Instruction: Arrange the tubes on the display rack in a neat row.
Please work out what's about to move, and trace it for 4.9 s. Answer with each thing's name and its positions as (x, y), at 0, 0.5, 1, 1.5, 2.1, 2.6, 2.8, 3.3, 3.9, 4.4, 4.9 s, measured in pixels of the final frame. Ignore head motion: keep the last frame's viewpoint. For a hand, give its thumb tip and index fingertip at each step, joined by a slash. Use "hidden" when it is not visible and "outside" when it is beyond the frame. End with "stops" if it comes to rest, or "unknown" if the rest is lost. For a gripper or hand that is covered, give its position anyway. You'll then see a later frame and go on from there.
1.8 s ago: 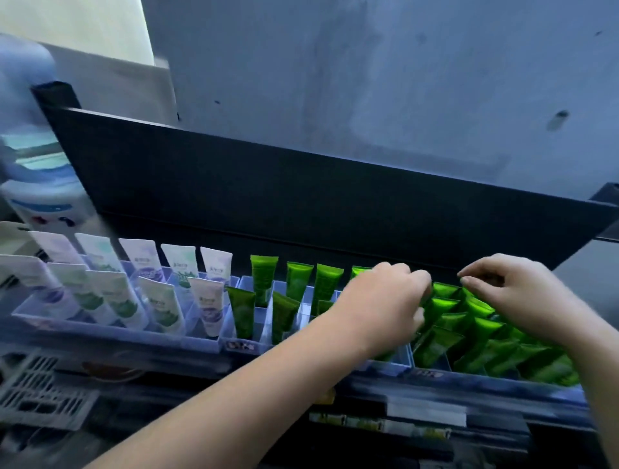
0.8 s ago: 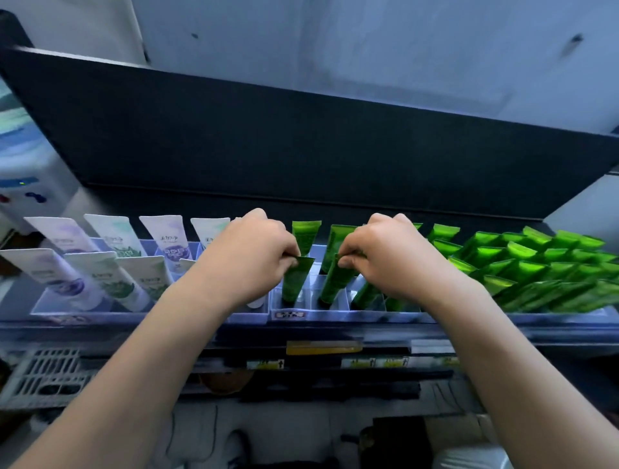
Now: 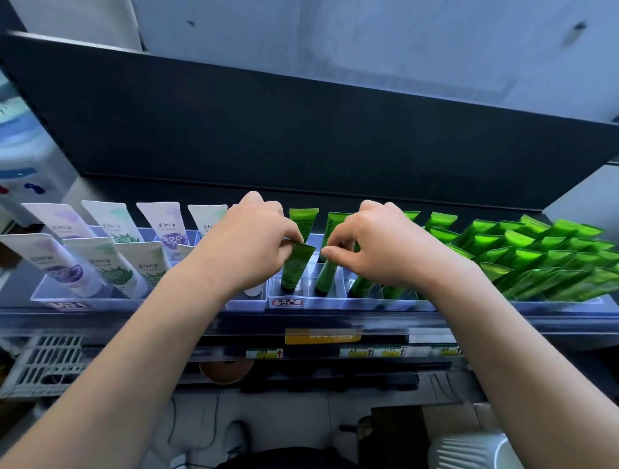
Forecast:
green tube: (361, 286) (361, 286) (361, 286) (367, 277) (362, 271) stops
green tube: (303, 224) (303, 224) (303, 224) (293, 236) (296, 234) hidden hidden hidden hidden hidden hidden
left hand: (297, 236)/(306, 236) (294, 235)/(299, 237) (315, 205)/(316, 182) (314, 213)/(303, 219) (301, 204)/(311, 211) (376, 217)/(369, 222) (368, 212)/(365, 218) (375, 217)/(383, 217) (383, 213)/(379, 218) (386, 213)/(387, 216) (393, 210)/(388, 205)
right hand: (323, 244)/(329, 253) (342, 243)/(332, 224) (347, 236)/(350, 235) (355, 248)/(378, 257) (387, 242)/(374, 246) (397, 240)/(374, 240) (438, 226)/(424, 223) (454, 217)/(434, 214) (422, 222)/(406, 226) (407, 224)/(422, 238) (410, 225)/(416, 231)

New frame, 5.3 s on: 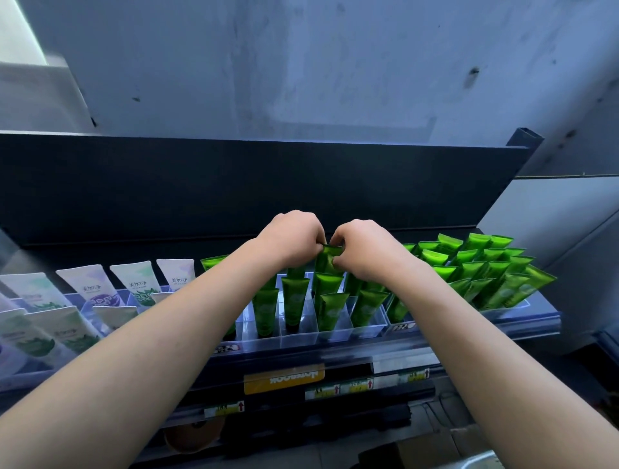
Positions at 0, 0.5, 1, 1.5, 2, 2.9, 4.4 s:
left hand: (315, 244)/(322, 250) (316, 246)/(324, 253) (321, 243)/(324, 230) (353, 239)/(354, 233) (362, 239)/(366, 245) (348, 243)/(353, 238) (431, 241)/(432, 244)
right hand: (336, 258)/(329, 243) (338, 255)/(328, 257) (374, 221)/(370, 225) (396, 229)/(393, 233) (428, 233)/(421, 238) (483, 216)/(475, 220) (466, 243)/(467, 243)

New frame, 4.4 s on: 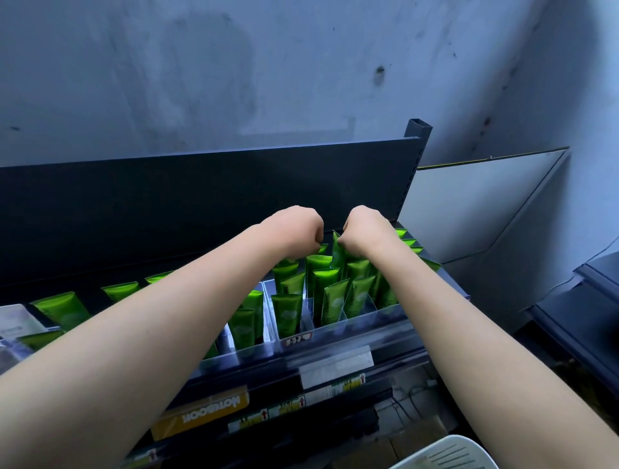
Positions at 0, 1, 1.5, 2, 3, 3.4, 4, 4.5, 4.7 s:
left hand: (314, 244)/(315, 247) (314, 245)/(312, 248) (337, 239)/(336, 242) (333, 236)/(335, 243) (331, 266)/(331, 259) (224, 273)/(231, 268) (283, 278)/(281, 278) (268, 272)/(273, 272) (236, 308)/(238, 301)
right hand: (355, 241)/(354, 241) (351, 241)/(340, 241) (366, 215)/(359, 214) (411, 224)/(406, 225) (428, 270)/(421, 262) (387, 269)/(380, 253) (320, 270)/(314, 268) (309, 268)/(308, 265) (276, 304)/(275, 289)

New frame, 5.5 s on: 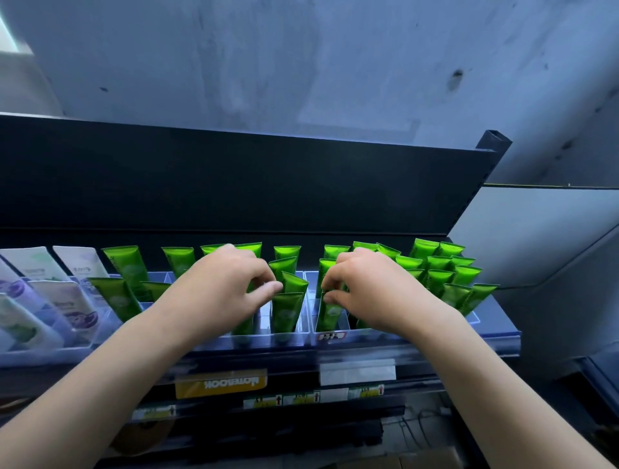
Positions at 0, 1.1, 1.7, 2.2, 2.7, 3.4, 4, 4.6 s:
green tube: (157, 290) (157, 290) (157, 290) (157, 290) (157, 290) (157, 290) (160, 306) (167, 298)
left hand: (280, 283)/(275, 284) (258, 247)/(261, 242) (252, 256)/(255, 252) (244, 255)/(244, 255) (246, 268)/(247, 275) (103, 259)/(111, 259) (156, 290)/(148, 271) (187, 280)/(183, 245)
right hand: (320, 289)/(321, 286) (286, 270)/(281, 270) (280, 255)/(280, 252) (285, 253)/(279, 254) (290, 253)/(287, 253) (275, 258)/(273, 257) (192, 271)/(187, 267) (203, 278)/(193, 269)

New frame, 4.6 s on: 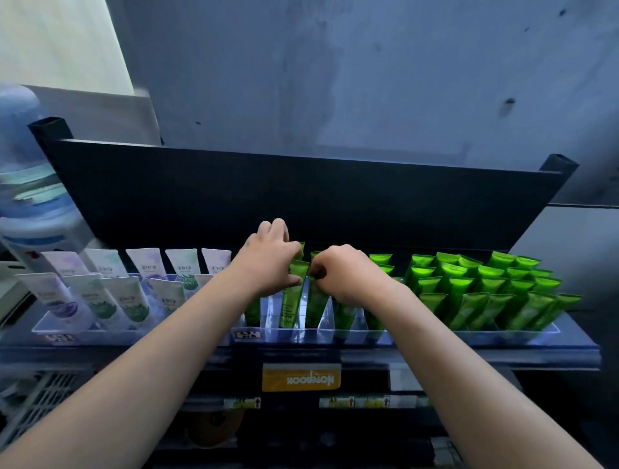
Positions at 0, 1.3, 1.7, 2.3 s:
green tube: (299, 251) (299, 251) (294, 258) (293, 264)
left hand: (304, 279)/(297, 252) (295, 263)/(286, 265) (291, 243)/(292, 242) (287, 252)/(292, 251)

